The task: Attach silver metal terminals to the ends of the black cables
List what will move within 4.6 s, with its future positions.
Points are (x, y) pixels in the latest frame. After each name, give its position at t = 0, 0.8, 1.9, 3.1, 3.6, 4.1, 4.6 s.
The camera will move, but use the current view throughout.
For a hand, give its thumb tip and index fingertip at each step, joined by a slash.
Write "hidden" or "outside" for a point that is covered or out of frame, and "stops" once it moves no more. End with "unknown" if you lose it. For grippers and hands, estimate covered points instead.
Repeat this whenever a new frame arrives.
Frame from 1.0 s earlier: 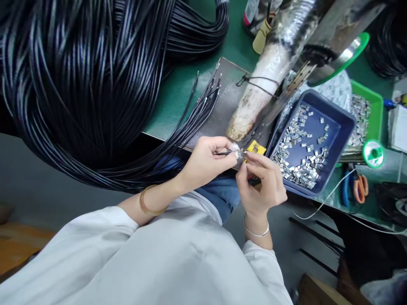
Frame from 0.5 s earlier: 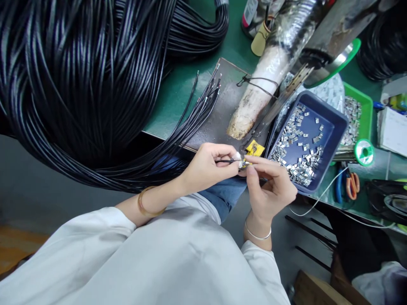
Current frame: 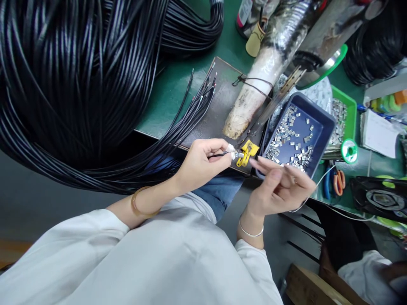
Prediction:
black cable: hidden hidden (190, 127) (215, 161) (221, 162) (226, 173) (216, 161)
silver metal terminal: hidden hidden hidden (263, 168) (243, 164) (243, 169) (236, 163)
left hand: (236, 157)/(233, 162) (238, 154)/(235, 156) (196, 133)/(200, 125) (235, 165)/(230, 162) (247, 169)/(236, 176) (236, 172)/(241, 170) (240, 166)/(234, 166)
right hand: (272, 170)/(286, 166) (238, 158)/(240, 159) unknown

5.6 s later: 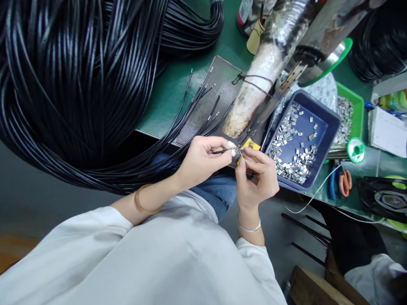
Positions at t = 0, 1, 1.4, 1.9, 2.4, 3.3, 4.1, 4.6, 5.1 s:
black cable: (220, 152) (219, 154) (218, 152) (218, 151) (221, 150) (217, 153) (213, 167) (217, 155) (218, 154)
silver metal terminal: (240, 150) (240, 152) (239, 151) (239, 151) (241, 150) (238, 151) (238, 160) (239, 152) (241, 152)
left hand: (238, 154)/(238, 155) (238, 156)/(236, 159) (239, 153)/(236, 157) (236, 154)/(239, 155) (238, 153)/(240, 154) (232, 155)/(233, 160) (233, 168)/(234, 165) (237, 157)/(236, 157) (241, 156)/(237, 155)
right hand: (239, 161)/(242, 162) (239, 162)/(243, 163) (240, 161)/(243, 162) (240, 162)/(241, 164) (241, 162)/(243, 164) (239, 161)/(241, 161) (249, 165)/(250, 162) (239, 162)/(241, 162) (239, 161)/(242, 164)

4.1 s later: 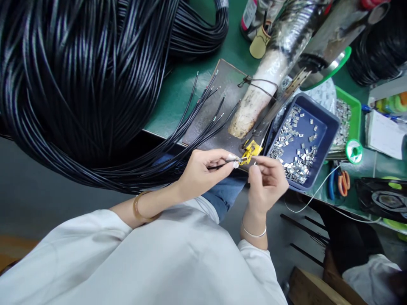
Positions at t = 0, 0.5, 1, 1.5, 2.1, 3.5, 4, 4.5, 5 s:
black cable: (219, 166) (223, 154) (223, 154) (231, 176) hidden hidden hidden hidden hidden
silver metal terminal: (244, 159) (244, 151) (246, 152) (245, 176) hidden hidden hidden hidden hidden
black cable: hidden hidden hidden hidden (177, 93) (223, 166) (226, 171) (222, 159) (222, 154)
left hand: (238, 167)/(239, 164) (243, 156)/(241, 157) (246, 155)/(242, 154) (235, 181)/(234, 178) (182, 107)/(182, 103) (244, 169)/(241, 171) (240, 170)/(239, 175) (243, 163)/(237, 164) (242, 159)/(238, 162)
right hand: (254, 164)/(255, 162) (243, 162)/(246, 162) (243, 161)/(247, 163) (267, 166)/(270, 168) (295, 151)/(297, 153) (245, 165)/(244, 165) (245, 169)/(243, 167) (247, 172)/(251, 172) (243, 166)/(245, 169)

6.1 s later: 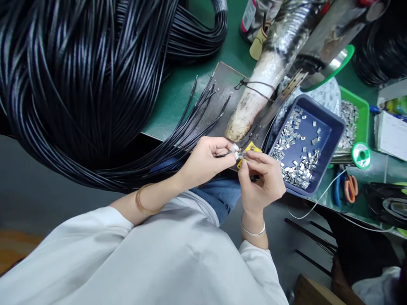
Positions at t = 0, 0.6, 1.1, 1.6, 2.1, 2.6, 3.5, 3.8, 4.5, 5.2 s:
black cable: (221, 155) (221, 155) (221, 157) (218, 160) (219, 156) (216, 156) (215, 162) (216, 160) (217, 160) (221, 154)
silver metal terminal: (242, 155) (242, 155) (242, 157) (241, 159) (242, 153) (238, 154) (242, 164) (240, 161) (242, 163) (242, 155)
left hand: (240, 157)/(236, 160) (240, 158)/(235, 161) (241, 162)/(235, 164) (237, 165)/(233, 168) (241, 158)/(238, 160) (234, 158)/(236, 159) (236, 166)/(234, 169) (239, 164)/(234, 167) (236, 164)/(234, 168) (238, 157)/(239, 161)
right hand: (242, 162)/(244, 163) (243, 164)/(246, 165) (243, 166)/(246, 169) (237, 170)/(237, 171) (241, 164)/(242, 163) (238, 164)/(239, 166) (257, 164)/(256, 167) (242, 167)/(244, 168) (249, 167)/(249, 167) (243, 162)/(245, 163)

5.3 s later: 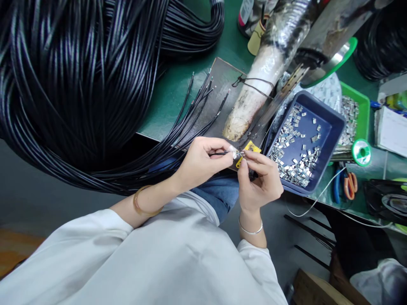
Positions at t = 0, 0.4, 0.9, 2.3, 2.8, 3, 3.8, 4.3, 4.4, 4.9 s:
black cable: (219, 153) (218, 154) (215, 190) hidden hidden hidden hidden hidden hidden hidden
silver metal terminal: (241, 154) (239, 156) (227, 195) hidden hidden hidden hidden hidden hidden hidden
black cable: hidden hidden hidden (214, 162) (216, 168) (216, 168) (217, 168) (216, 158) (216, 156) (219, 152)
silver metal terminal: hidden hidden hidden (251, 167) (243, 166) (241, 165) (239, 169) (242, 160) (239, 158) (240, 153)
left hand: (238, 156)/(237, 161) (238, 157)/(238, 159) (223, 193)/(224, 196) (236, 167)/(231, 174) (237, 170)/(236, 172) (235, 169)/(237, 171) (241, 174)/(234, 178) (238, 163)/(235, 166) (238, 161)/(236, 163) (238, 156)/(239, 156)

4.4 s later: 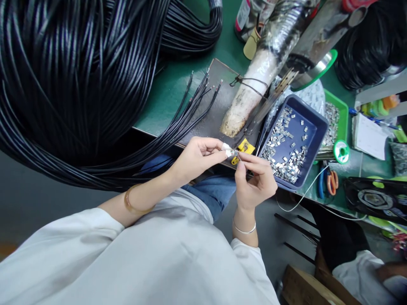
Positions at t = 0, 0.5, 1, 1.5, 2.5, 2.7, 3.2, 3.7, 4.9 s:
black cable: (213, 151) (217, 147) (217, 147) (217, 148) (215, 153) (214, 160) (212, 164) (215, 154) (214, 180)
silver metal terminal: (235, 153) (236, 149) (236, 148) (235, 150) (235, 151) (239, 160) (236, 161) (237, 153) (228, 184)
left hand: (234, 156)/(232, 158) (234, 151)/(235, 152) (233, 150)/(234, 151) (233, 151)/(233, 152) (230, 157)/(231, 159) (226, 163)/(227, 165) (231, 165)/(228, 165) (232, 153)/(231, 160) (221, 181)/(220, 186)
right hand: (240, 163)/(240, 164) (236, 160)/(237, 161) (234, 160)/(236, 160) (235, 160)/(237, 162) (237, 161)/(240, 162) (244, 162)/(245, 160) (242, 165)/(242, 163) (237, 160)/(240, 163) (304, 181)/(330, 177)

